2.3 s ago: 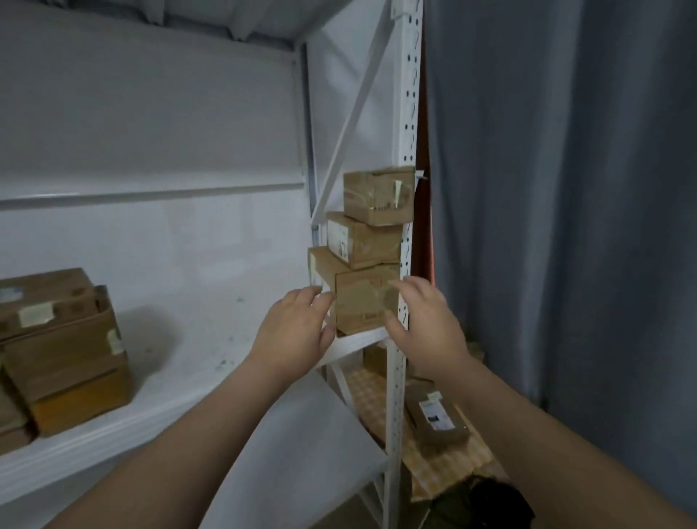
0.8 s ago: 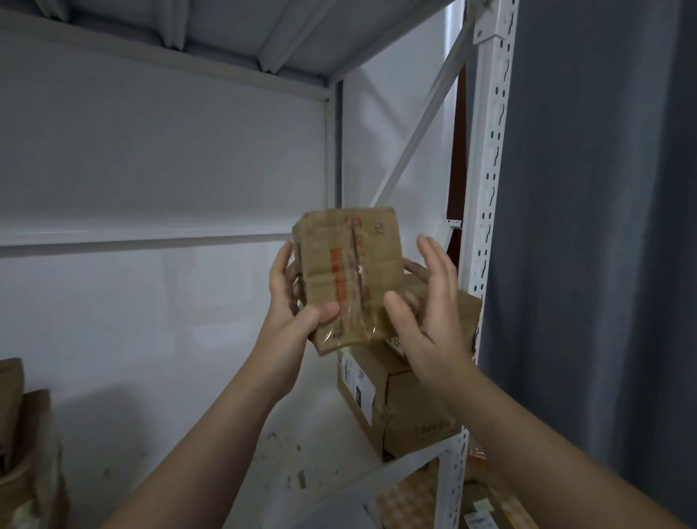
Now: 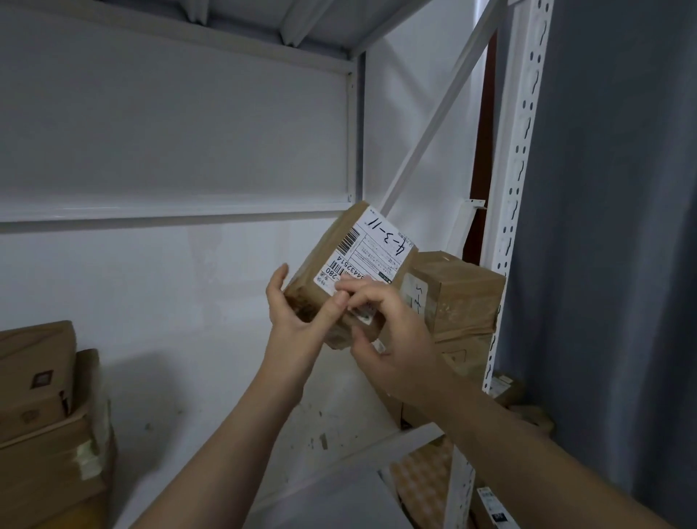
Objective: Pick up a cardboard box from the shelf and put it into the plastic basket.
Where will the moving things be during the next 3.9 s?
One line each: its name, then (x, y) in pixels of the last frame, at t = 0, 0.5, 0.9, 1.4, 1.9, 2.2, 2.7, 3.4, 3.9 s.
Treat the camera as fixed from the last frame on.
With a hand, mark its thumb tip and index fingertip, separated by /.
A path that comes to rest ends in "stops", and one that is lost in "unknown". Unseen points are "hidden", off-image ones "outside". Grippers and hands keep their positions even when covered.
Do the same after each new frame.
small cardboard box labeled 4-3-11: (351, 270) (339, 294) (311, 361) (222, 385) (150, 441) (147, 436) (178, 468) stops
small cardboard box labeled 4-3-5: (452, 292) (452, 292) (452, 292) (452, 292) (452, 292) (452, 292) (452, 292) (442, 289) (437, 261)
left hand: (351, 289)/(288, 258) (310, 321)/(290, 292) (310, 361)/(316, 270) (226, 439)/(225, 392) (152, 468)/(164, 448) (177, 459)/(190, 425) (403, 339)/(396, 308) (414, 309)/(411, 297) (452, 315)/(420, 278)
right hand: (353, 325)/(344, 299) (354, 314)/(405, 244) (333, 395)/(330, 281) (247, 372)/(247, 362) (185, 447)/(186, 422) (243, 421)/(226, 389) (453, 340)/(450, 311) (425, 290)/(469, 264) (491, 293)/(481, 274)

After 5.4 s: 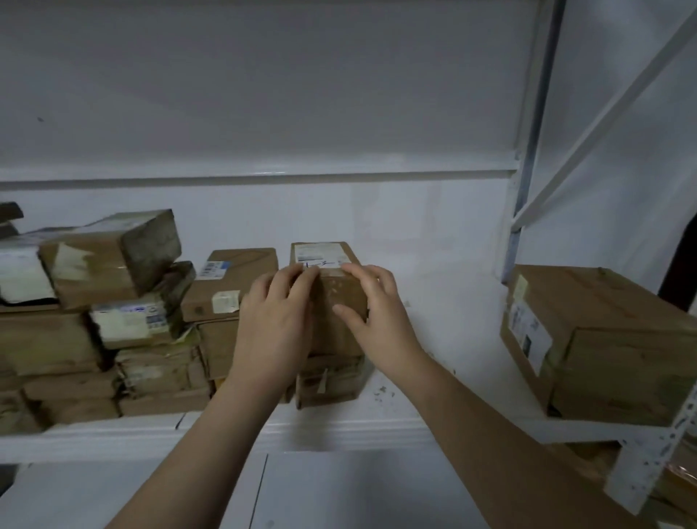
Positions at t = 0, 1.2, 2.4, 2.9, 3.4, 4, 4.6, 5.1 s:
larger cardboard box with 032 label and yellow note: (599, 344) (587, 339) (541, 297) (556, 314) (605, 367) hidden hidden hidden
left hand: (304, 302)/(306, 271) (556, 309)/(554, 313) (525, 352)/(488, 298) (539, 367)/(500, 307) (550, 454)/(486, 344) unknown
right hand: (336, 302)/(340, 262) (626, 320)/(629, 312) (609, 358)/(643, 309) (614, 385)/(657, 333) (615, 506)/outside unknown

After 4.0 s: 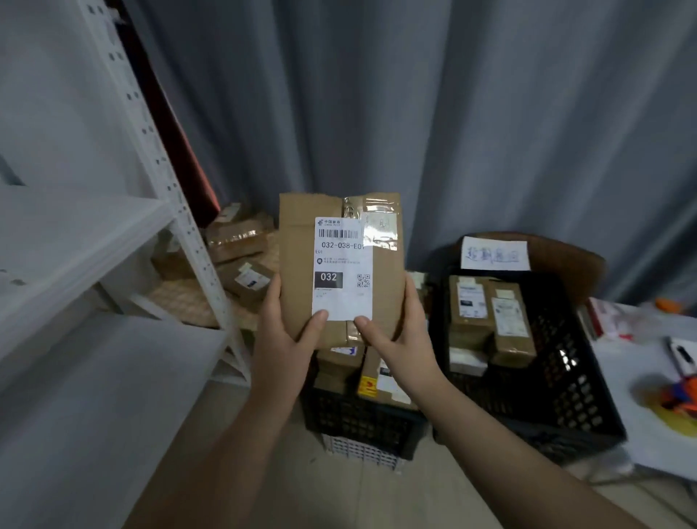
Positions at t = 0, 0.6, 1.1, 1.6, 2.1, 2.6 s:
larger cardboard box with 032 label and yellow note: (342, 269) (556, 346) (538, 340) (534, 365) (518, 382) (499, 390)
left hand: (326, 310)/(286, 266) (543, 344)/(482, 319) (506, 336)/(476, 333) (506, 358)/(476, 339) (505, 386)/(480, 357) (478, 396)/(479, 379)
right hand: (354, 316)/(395, 266) (596, 364)/(596, 326) (578, 340)/(586, 326) (550, 354)/(557, 337) (534, 374)/(544, 357) (525, 398)/(515, 382)

